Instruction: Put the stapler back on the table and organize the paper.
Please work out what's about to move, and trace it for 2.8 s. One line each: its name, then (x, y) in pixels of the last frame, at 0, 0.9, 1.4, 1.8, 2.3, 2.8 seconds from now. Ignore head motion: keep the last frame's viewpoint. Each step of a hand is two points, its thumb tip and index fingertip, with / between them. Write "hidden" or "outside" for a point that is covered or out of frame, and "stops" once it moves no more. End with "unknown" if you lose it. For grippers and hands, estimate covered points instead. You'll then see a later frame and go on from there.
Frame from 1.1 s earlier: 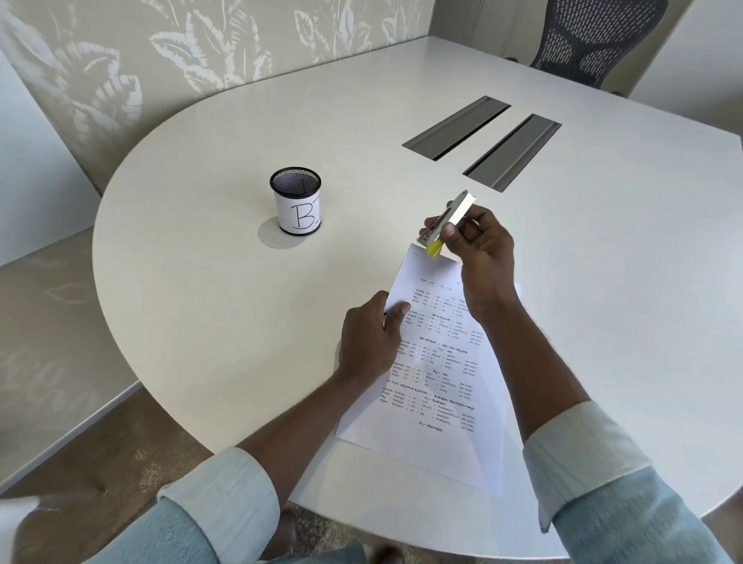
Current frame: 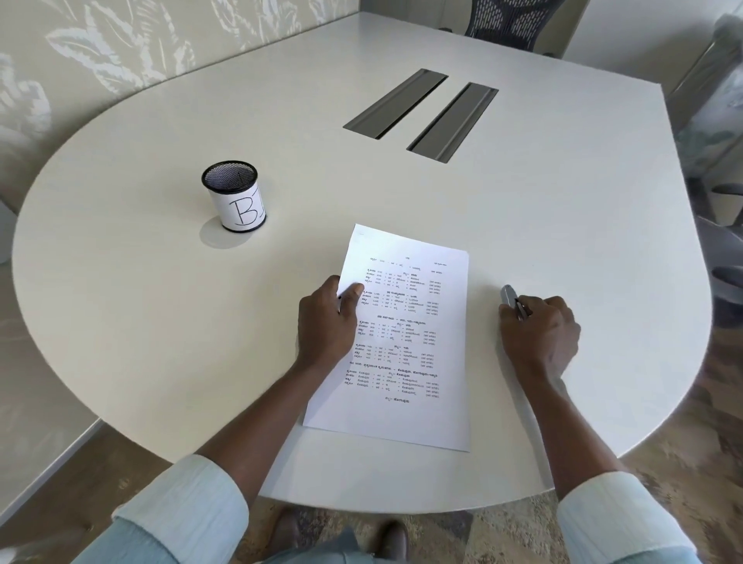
left hand: (352, 279)/(341, 302) (345, 271)/(334, 298) (349, 281)/(332, 268) (358, 301)/(335, 272) (360, 299)/(338, 273) (362, 293)/(333, 255)
right hand: (511, 306)/(512, 318) (446, 291)/(459, 270) (444, 292)/(445, 277) (441, 303)/(443, 290) (441, 310)/(438, 303) (441, 305)/(443, 293)

